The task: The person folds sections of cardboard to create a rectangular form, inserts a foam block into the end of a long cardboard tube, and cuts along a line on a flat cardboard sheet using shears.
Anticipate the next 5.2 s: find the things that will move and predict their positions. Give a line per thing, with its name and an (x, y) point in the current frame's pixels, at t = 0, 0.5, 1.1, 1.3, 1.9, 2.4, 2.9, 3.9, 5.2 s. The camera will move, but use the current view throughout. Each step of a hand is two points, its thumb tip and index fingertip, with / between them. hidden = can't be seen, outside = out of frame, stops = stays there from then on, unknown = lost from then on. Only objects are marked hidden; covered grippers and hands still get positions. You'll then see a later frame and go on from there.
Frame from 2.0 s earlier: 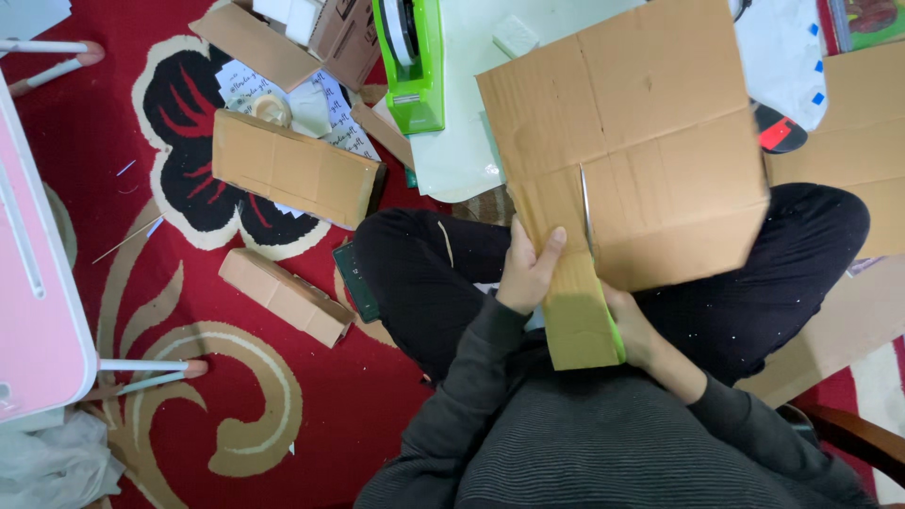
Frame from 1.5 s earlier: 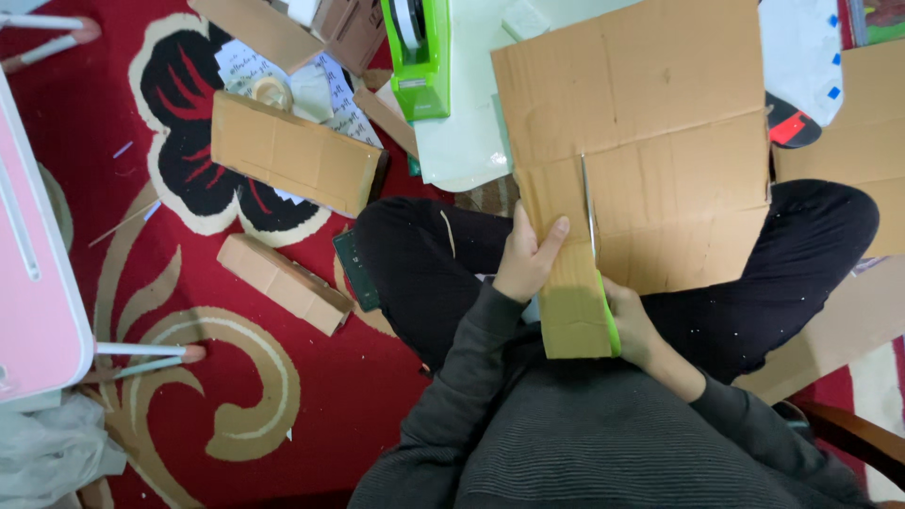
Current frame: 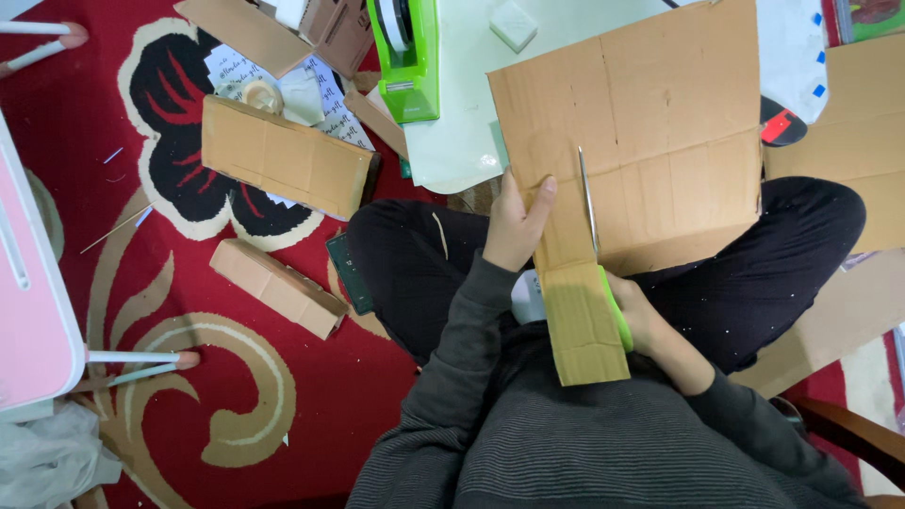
green-handled scissors: (597, 254) (593, 264) (592, 264) (593, 261) (589, 258) (591, 254) (592, 261) (589, 241) (578, 226)
wide flat cardboard sheet: (658, 148) (655, 150) (664, 160) (665, 159) (658, 170) (665, 169) (658, 175) stops
long narrow cardboard strip: (559, 226) (556, 225) (561, 235) (561, 235) (561, 242) (564, 251) (564, 261) (565, 275) (552, 276)
left hand: (549, 179)/(534, 157) (546, 175)/(527, 152) (551, 185)/(528, 155) (554, 187)/(532, 158) (555, 192)/(541, 169) (556, 200)/(544, 177) (560, 159)/(533, 139) (558, 177)/(536, 171) (549, 181)/(530, 168)
right hand: (576, 317)/(571, 286) (573, 325)/(567, 290) (562, 324)/(562, 291) (561, 320)/(561, 288) (557, 314)/(561, 298) (561, 312)/(568, 301) (561, 317)/(565, 300) (559, 306)/(562, 286) (544, 289)/(552, 269)

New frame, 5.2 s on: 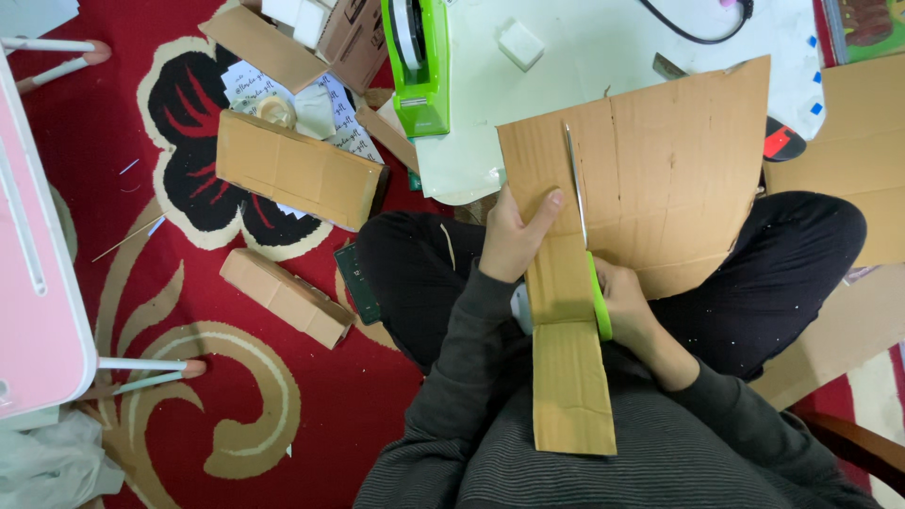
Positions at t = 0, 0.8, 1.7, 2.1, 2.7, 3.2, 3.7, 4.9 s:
green-handled scissors: (585, 238) (583, 222) (581, 204) (576, 203) (567, 200) (561, 196) (568, 216) (546, 197)
wide flat cardboard sheet: (662, 191) (660, 190) (648, 186) (643, 192) (634, 190) (633, 187) (626, 187) (616, 198)
long narrow cardboard strip: (560, 286) (567, 292) (568, 291) (568, 301) (572, 305) (555, 309) (563, 303) (559, 321)
left hand: (558, 193)/(539, 181) (557, 192)/(537, 183) (549, 171)/(530, 162) (534, 144)/(523, 144) (527, 155)/(514, 163) (522, 148)/(514, 149) (516, 143)/(509, 138) (510, 165)/(502, 166)
right hand: (552, 298)/(559, 279) (552, 282)/(561, 267) (559, 266)/(561, 243) (549, 263)/(551, 239) (551, 251)/(545, 228) (538, 251)/(536, 228) (554, 267)/(546, 253) (530, 254)/(518, 217)

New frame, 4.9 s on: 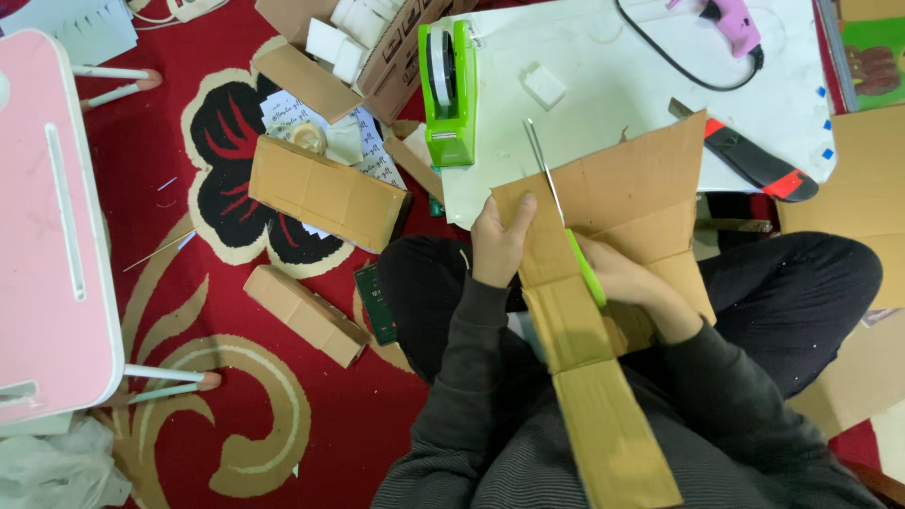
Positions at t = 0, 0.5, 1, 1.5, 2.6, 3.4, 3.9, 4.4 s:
green-handled scissors: (566, 226) (569, 237) (567, 239) (561, 229) (569, 241) (560, 238) (552, 229) (783, 154)
long narrow cardboard strip: (577, 346) (556, 339) (569, 340) (573, 352) (568, 334) (564, 334) (563, 335) (550, 325)
left hand: (532, 195)/(523, 196) (526, 188)/(519, 189) (525, 193)/(518, 191) (529, 204)/(521, 208) (523, 193)/(518, 191) (516, 198)/(511, 192) (520, 207)/(509, 198) (476, 209)/(468, 193)
right hand: (550, 280)/(538, 244) (566, 289)/(573, 296) (554, 289)/(553, 275) (549, 282)/(548, 266) (567, 279)/(581, 292) (555, 276)/(569, 279) (544, 266)/(565, 269) (737, 202)/(742, 202)

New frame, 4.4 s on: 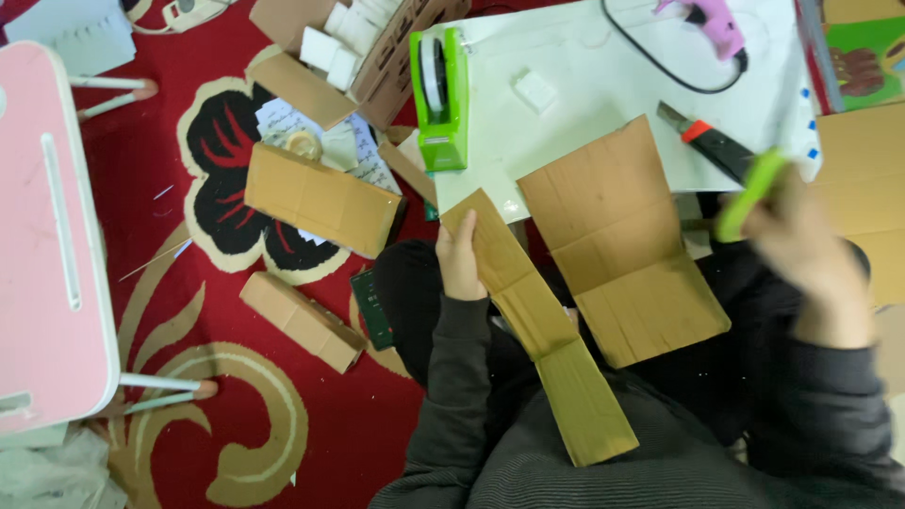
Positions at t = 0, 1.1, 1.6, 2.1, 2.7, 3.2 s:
green-handled scissors: (768, 158) (769, 77) stops
wide flat cardboard sheet: (624, 247) (624, 247) (624, 247) (624, 247) (633, 223) (638, 192)
long narrow cardboard strip: (543, 328) (604, 178) (743, 132) (816, 136) (897, 141) hidden
left hand: (469, 213)/(461, 198) (473, 171)/(471, 154) (504, 179)/(478, 159) (555, 277)/(538, 268) (584, 256)/(577, 234) (591, 232)/(569, 190)
right hand: (725, 206)/(729, 205) (786, 102)/(791, 95) (827, 173)/(825, 170) unknown

